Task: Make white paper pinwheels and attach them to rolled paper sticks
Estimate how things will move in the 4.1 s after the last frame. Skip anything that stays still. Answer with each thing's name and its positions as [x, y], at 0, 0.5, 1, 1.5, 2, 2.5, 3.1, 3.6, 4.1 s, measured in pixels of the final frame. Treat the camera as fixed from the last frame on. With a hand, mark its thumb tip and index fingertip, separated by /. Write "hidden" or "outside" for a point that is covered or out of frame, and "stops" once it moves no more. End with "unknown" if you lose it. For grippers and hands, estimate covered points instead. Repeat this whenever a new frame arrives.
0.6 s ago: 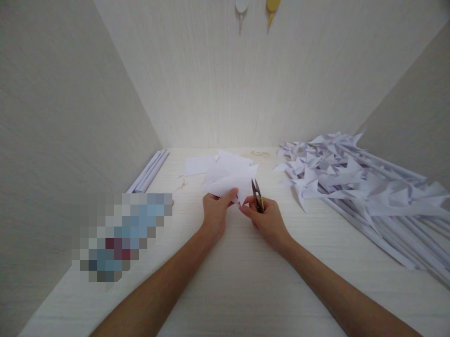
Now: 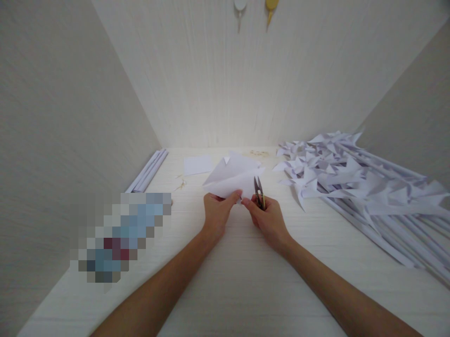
white paper square with corner slits: [232, 176] [233, 180] [228, 178] [212, 177] [213, 176] [215, 176] [233, 180] [238, 183] [233, 187]
metal thread snips: [259, 193] [260, 192] [261, 192] [241, 197] [241, 197] [254, 193] [272, 184] [265, 190] [259, 192]
left hand: [243, 191]/[238, 188] [246, 192]/[243, 192] [241, 189]/[236, 187] [228, 182]/[226, 183] [230, 182]/[228, 185] [232, 184]/[224, 182] [234, 186]/[231, 184] [245, 192]/[240, 193] [246, 196]/[241, 192]
right hand: [242, 198]/[251, 209] [243, 197]/[251, 209] [245, 195]/[248, 203] [243, 199]/[241, 215] [243, 198]/[246, 218] [241, 199]/[243, 205] [257, 187]/[263, 196] [247, 194]/[256, 204] [250, 196]/[259, 208]

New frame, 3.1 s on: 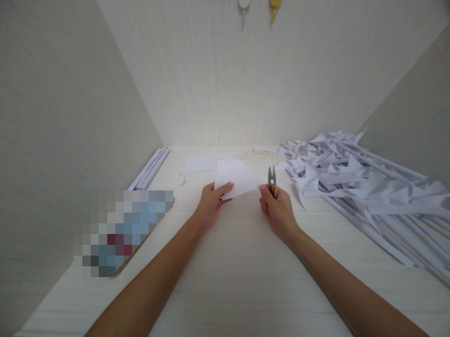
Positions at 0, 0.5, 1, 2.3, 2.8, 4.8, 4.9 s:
white paper square with corner slits: [234, 178] [239, 181] [234, 185] [233, 180] [234, 180] [244, 192] [249, 201]
metal thread snips: [273, 183] [266, 188] [260, 190] [261, 190] [261, 190] hidden [242, 171]
left hand: [235, 184]/[232, 182] [246, 189]/[242, 191] [248, 194]/[242, 190] [246, 191]/[241, 190] [246, 191]/[240, 186] [247, 207]/[249, 203] [249, 217]/[254, 208]
right hand: [258, 185]/[264, 194] [249, 192]/[257, 202] [251, 193]/[260, 206] [243, 197]/[252, 203] [242, 200]/[253, 204] [253, 186]/[253, 190] [243, 175]/[242, 177]

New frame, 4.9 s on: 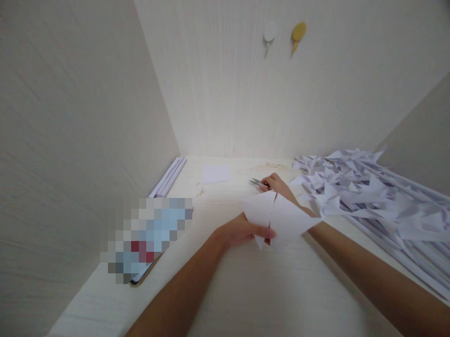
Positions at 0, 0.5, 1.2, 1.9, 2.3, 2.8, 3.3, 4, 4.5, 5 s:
white paper square with corner slits: [277, 217] [272, 210] [241, 188] [249, 193] [256, 185] [252, 186] [244, 185] [253, 186] [249, 185] [248, 192]
metal thread snips: [260, 183] [247, 177] hidden hidden hidden hidden hidden hidden hidden [250, 175]
left hand: [281, 234]/[282, 225] [270, 228]/[272, 221] [254, 195]/[249, 195] [245, 191]/[241, 190] [254, 198]/[251, 198] [262, 201]/[261, 200] [256, 197]/[250, 194] [249, 197]/[245, 194] [257, 200]/[252, 196] [255, 197]/[249, 197]
right hand: [261, 188]/[260, 190] [247, 178]/[244, 180] [271, 187]/[260, 201] [259, 209]/[269, 214] [274, 194]/[276, 200] [265, 197]/[266, 199] [254, 210]/[267, 194] [271, 198]/[282, 196] [253, 208]/[257, 214] [255, 206]/[258, 217]

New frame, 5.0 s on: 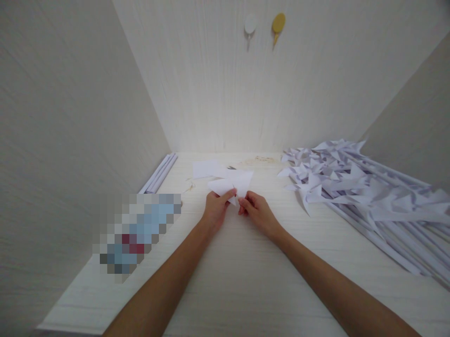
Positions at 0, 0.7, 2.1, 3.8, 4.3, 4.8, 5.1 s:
white paper square with corner slits: [232, 184] [232, 179] [234, 179] [231, 190] [249, 193] [226, 173] [220, 172]
left hand: [238, 189]/[233, 189] [226, 182]/[223, 178] [238, 190]/[232, 185] [228, 203]/[230, 193] [242, 208]/[242, 194] [232, 184]/[227, 180] [227, 182]/[223, 182]

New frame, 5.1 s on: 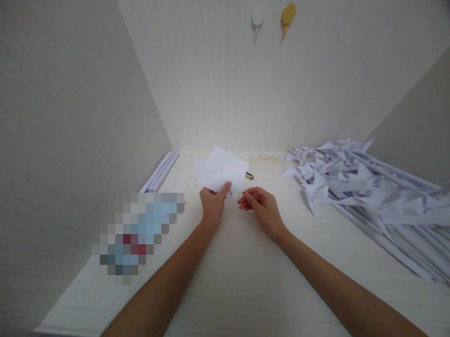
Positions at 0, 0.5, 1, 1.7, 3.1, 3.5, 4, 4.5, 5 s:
white paper square with corner slits: [224, 171] [228, 172] [236, 177] [242, 191] [244, 196] [245, 196] [245, 196] [246, 197] [253, 202]
left hand: [231, 181]/[226, 182] [235, 185]/[230, 186] [242, 190]/[238, 187] [242, 192]/[246, 189] [242, 195]/[247, 193] [244, 195]/[249, 195] [246, 197]/[252, 197] [240, 199]/[243, 184] [244, 215]/[252, 209]
right hand: [242, 195]/[243, 198] [239, 201]/[235, 204] [245, 199]/[239, 202] [252, 192]/[251, 193] [248, 198]/[247, 191] [248, 197]/[249, 191] [248, 194]/[252, 196] [255, 193]/[257, 193] [263, 192]/[264, 192]

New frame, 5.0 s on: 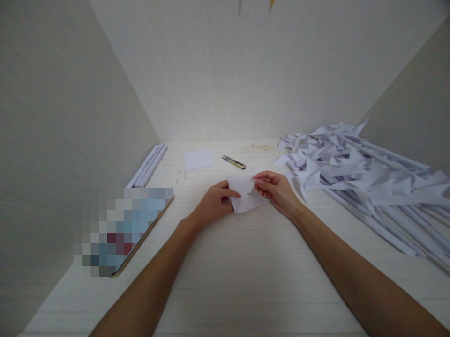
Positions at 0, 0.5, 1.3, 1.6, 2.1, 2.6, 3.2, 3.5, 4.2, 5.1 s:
white paper square with corner slits: [244, 192] [244, 190] [245, 190] [244, 189] [245, 190] [242, 188] [243, 188] [238, 185] [237, 185] [235, 189]
left hand: [236, 205]/[243, 199] [241, 206]/[243, 206] [246, 198]/[239, 193] [244, 197]/[240, 189] [242, 196]/[243, 191] [244, 197]/[244, 192] [240, 194]/[241, 188] [241, 193]/[240, 185] [245, 195]/[238, 183] [220, 176]/[222, 178]
right hand: [253, 181]/[255, 181] [253, 182]/[254, 182] [251, 187]/[249, 182] [249, 190]/[249, 179] [248, 189]/[248, 179] [247, 195]/[238, 190] [245, 189]/[251, 186] [244, 191]/[253, 186] [245, 190]/[252, 186] [252, 186]/[259, 183]

